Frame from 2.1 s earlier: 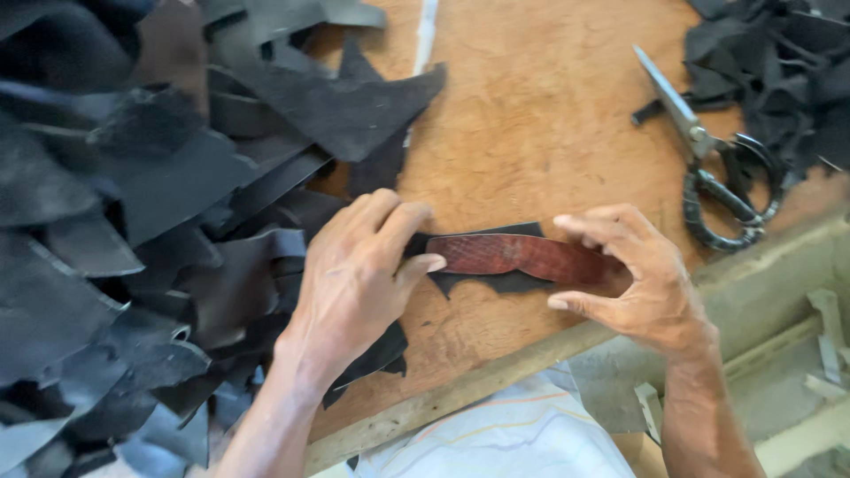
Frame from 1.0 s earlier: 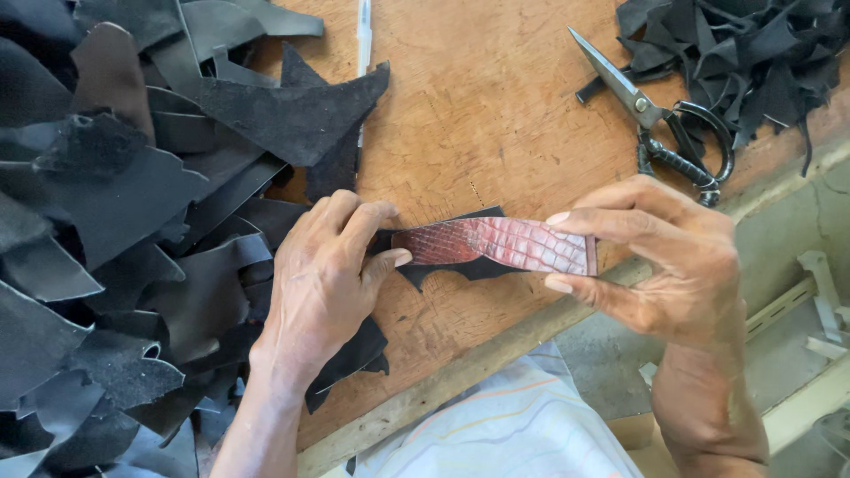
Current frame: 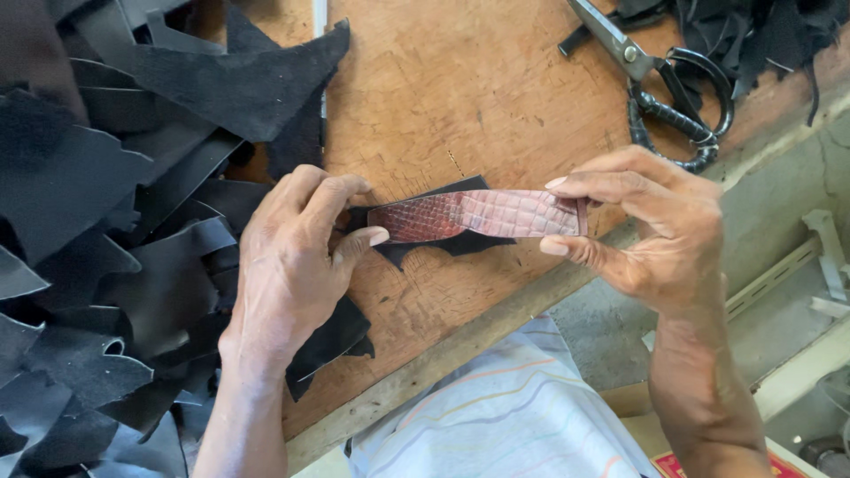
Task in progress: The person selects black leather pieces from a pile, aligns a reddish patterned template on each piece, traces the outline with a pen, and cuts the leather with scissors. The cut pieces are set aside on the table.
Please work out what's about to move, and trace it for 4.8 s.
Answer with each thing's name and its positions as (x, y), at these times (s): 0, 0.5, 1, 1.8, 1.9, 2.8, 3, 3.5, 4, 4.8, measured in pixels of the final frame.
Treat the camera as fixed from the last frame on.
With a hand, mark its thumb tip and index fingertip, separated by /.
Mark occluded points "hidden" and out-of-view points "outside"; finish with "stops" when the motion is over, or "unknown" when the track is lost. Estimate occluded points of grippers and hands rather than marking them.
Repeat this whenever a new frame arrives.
reddish patterned template: (467, 214) (465, 209) (466, 209) (466, 210) (467, 210) (464, 213) (474, 194) (474, 203) (472, 215) (465, 210)
left hand: (382, 238)/(362, 190) (384, 238)/(364, 190) (383, 239)/(365, 191) (339, 196)/(346, 173) (338, 199)/(348, 174) (352, 206)/(347, 177) (340, 192)/(340, 169) (332, 189)/(340, 167) (335, 188)/(341, 168) (378, 234)/(355, 173)
right hand: (541, 240)/(563, 179) (533, 236)/(532, 187) (526, 244)/(525, 180) (527, 242)/(523, 186) (528, 242)/(522, 186) (528, 244)/(525, 188) (528, 232)/(537, 174) (533, 240)/(538, 182) (532, 243)/(534, 188) (532, 239)/(538, 176)

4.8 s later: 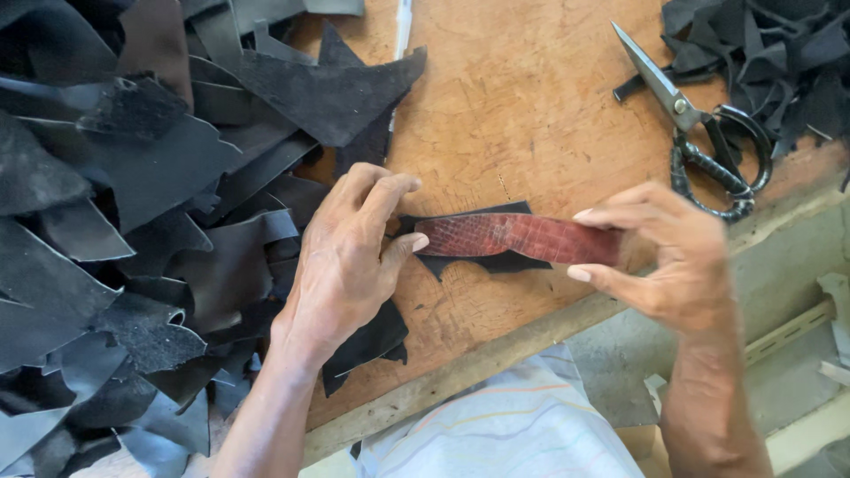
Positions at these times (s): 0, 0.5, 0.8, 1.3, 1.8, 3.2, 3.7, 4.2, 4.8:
reddish patterned template: (509, 234) (512, 232) (510, 233) (614, 112) (602, 139) (566, 189) (517, 234) (515, 233) (559, 188)
notched black leather piece: (471, 259) (471, 260) (468, 260) (513, 241) (465, 207) (451, 206) stops
left hand: (423, 246)/(412, 187) (423, 246)/(415, 190) (419, 235)/(415, 189) (477, 234)/(503, 200) (421, 192)/(409, 186) (397, 264)/(405, 167) stops
right hand: (568, 269)/(582, 211) (565, 268)/(592, 203) (559, 272)/(572, 200) (652, 156)/(650, 146) (640, 174)/(630, 158) (596, 234)/(615, 177) (557, 267)/(563, 214) (554, 266)/(562, 211) (573, 236)/(608, 194)

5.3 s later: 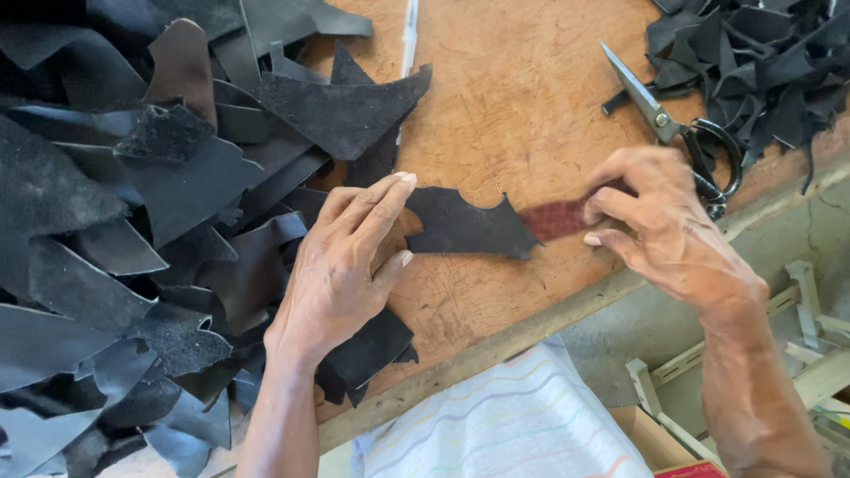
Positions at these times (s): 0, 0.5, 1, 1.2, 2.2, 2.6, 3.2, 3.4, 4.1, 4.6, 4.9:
reddish patterned template: (560, 218) (591, 222) (539, 235) (524, 237) (511, 235) (512, 234) (518, 234) (516, 236) (516, 234) (488, 236) (488, 237)
left hand: (405, 264)/(410, 179) (420, 261)/(416, 178) (417, 264)/(422, 189) (415, 263)/(420, 189) (416, 263)/(419, 188) (417, 263)/(418, 189) (434, 249)/(414, 177) (432, 254)/(414, 181) (434, 253)/(416, 178) (427, 254)/(409, 182) (419, 252)/(405, 189)
right hand: (588, 243)/(584, 216) (605, 248)/(619, 210) (565, 240)/(555, 218) (546, 230)/(548, 205) (527, 225)/(537, 202) (526, 225)/(538, 201) (563, 218)/(563, 182) (553, 254)/(546, 205) (550, 261)/(546, 199) (509, 263)/(507, 222) (508, 258)/(506, 224)

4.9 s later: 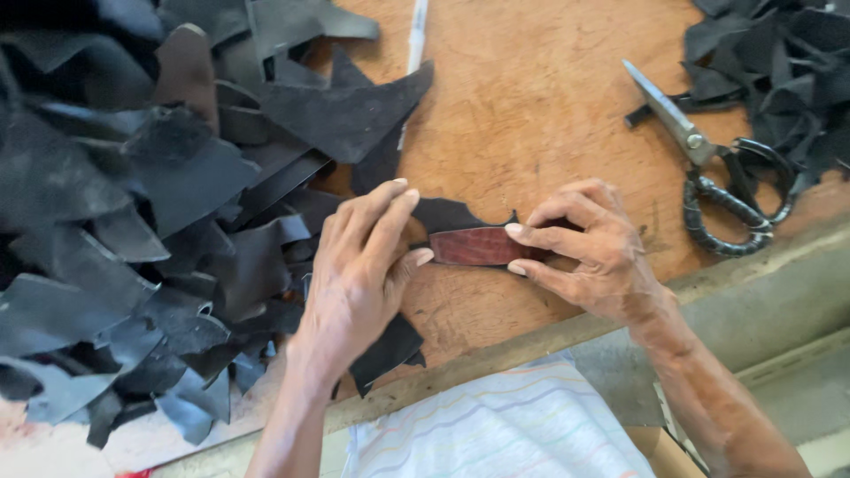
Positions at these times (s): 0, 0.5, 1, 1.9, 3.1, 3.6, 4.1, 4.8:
notched black leather piece: (452, 218) (452, 218) (452, 218) (448, 219) (413, 218) stops
left hand: (422, 255)/(409, 192) (422, 314)/(418, 302) (434, 320)/(435, 295) (418, 261)/(412, 239) (468, 324)/(479, 260) (438, 328)/(460, 253) (458, 330)/(478, 252) (481, 314)/(481, 247)
right hand: (517, 267)/(516, 233) (518, 267)/(518, 231) (522, 266)/(521, 232) (516, 263)/(515, 228) (502, 265)/(495, 229) (571, 258)/(573, 204) (533, 286)/(545, 266) (579, 225)/(576, 202)

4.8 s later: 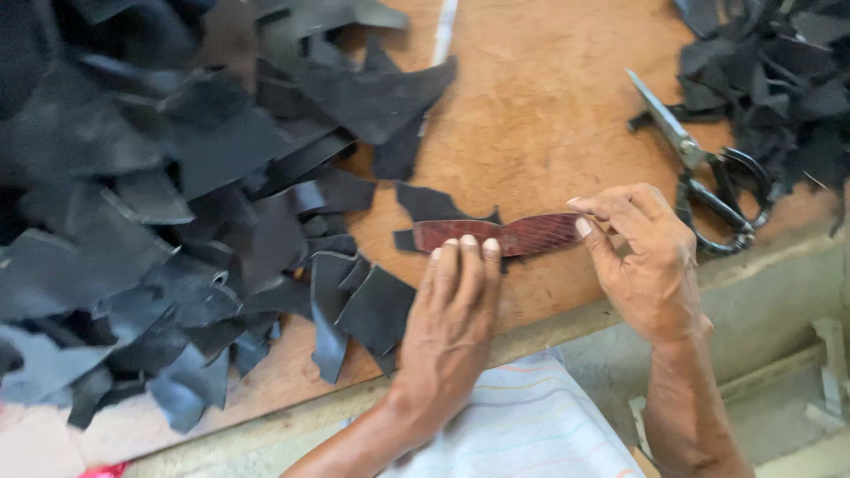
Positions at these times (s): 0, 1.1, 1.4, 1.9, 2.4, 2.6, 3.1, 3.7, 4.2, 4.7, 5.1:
reddish patterned template: (505, 236) (581, 211) (563, 212) (549, 216) (488, 217) (464, 218) (514, 225) (514, 235) (509, 237) (514, 244) (506, 240)
long black leather piece: (328, 308) (328, 308) (313, 299) (303, 322) (294, 241) (282, 227) (520, 138) (641, 172) (635, 178) (573, 210) (573, 213)
left hand: (483, 308)/(487, 242) (539, 312)/(526, 256) (538, 308)/(525, 270) (525, 290)/(533, 264) (523, 284)/(515, 244) (535, 297)/(514, 240) (506, 285)/(501, 236) (488, 248)/(494, 219) (482, 250)/(497, 223) (490, 258)/(497, 225) (491, 252)/(493, 224)
right hand: (580, 223)/(579, 201) (397, 279)/(377, 282) (379, 294)/(371, 295) (354, 268)/(327, 263) (363, 202)/(337, 185) (366, 201)/(334, 179) (538, 170)/(564, 94) (671, 157)/(675, 142) (664, 164)/(694, 155) (598, 198)/(611, 178) (608, 209)/(613, 192)

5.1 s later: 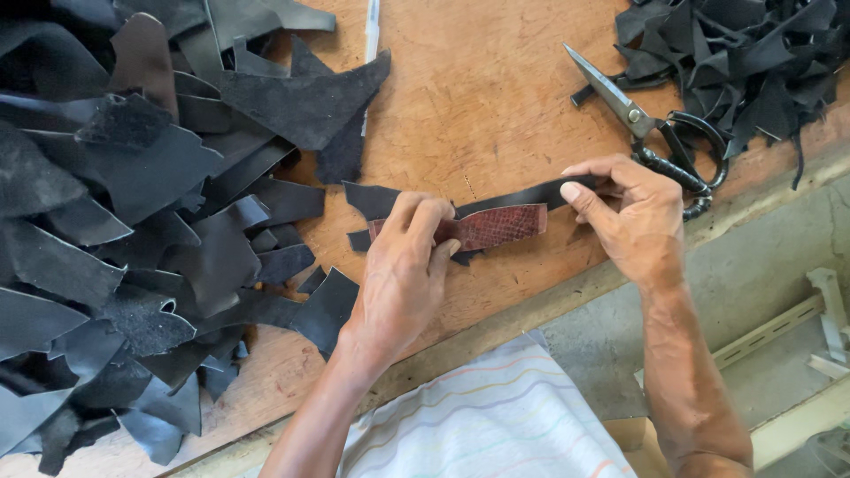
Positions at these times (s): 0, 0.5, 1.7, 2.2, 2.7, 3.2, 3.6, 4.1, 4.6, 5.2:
reddish patterned template: (465, 231) (469, 233) (471, 232) (462, 233) (464, 233) (472, 233) (474, 232) (474, 234) (461, 235) (436, 230)
long black leather piece: (529, 197) (532, 202) (546, 211) (545, 209) (547, 209) (547, 209) (548, 207) stops
left hand: (452, 245)/(448, 217) (453, 247)/(456, 220) (456, 250)/(463, 221) (455, 251)/(449, 197) (454, 247)/(452, 211) (457, 250)/(466, 219) (467, 287)/(466, 225) (461, 268)/(463, 222) (455, 278)/(469, 233) (443, 307)/(458, 243)
right hand: (567, 188)/(571, 171) (570, 202)/(572, 185) (568, 209)/(571, 196) (567, 206)/(570, 195) (566, 205)/(569, 196) (566, 205)/(570, 197) (568, 205)/(581, 177) (480, 270)/(495, 255) (530, 252)/(535, 241) (483, 254)/(459, 221)

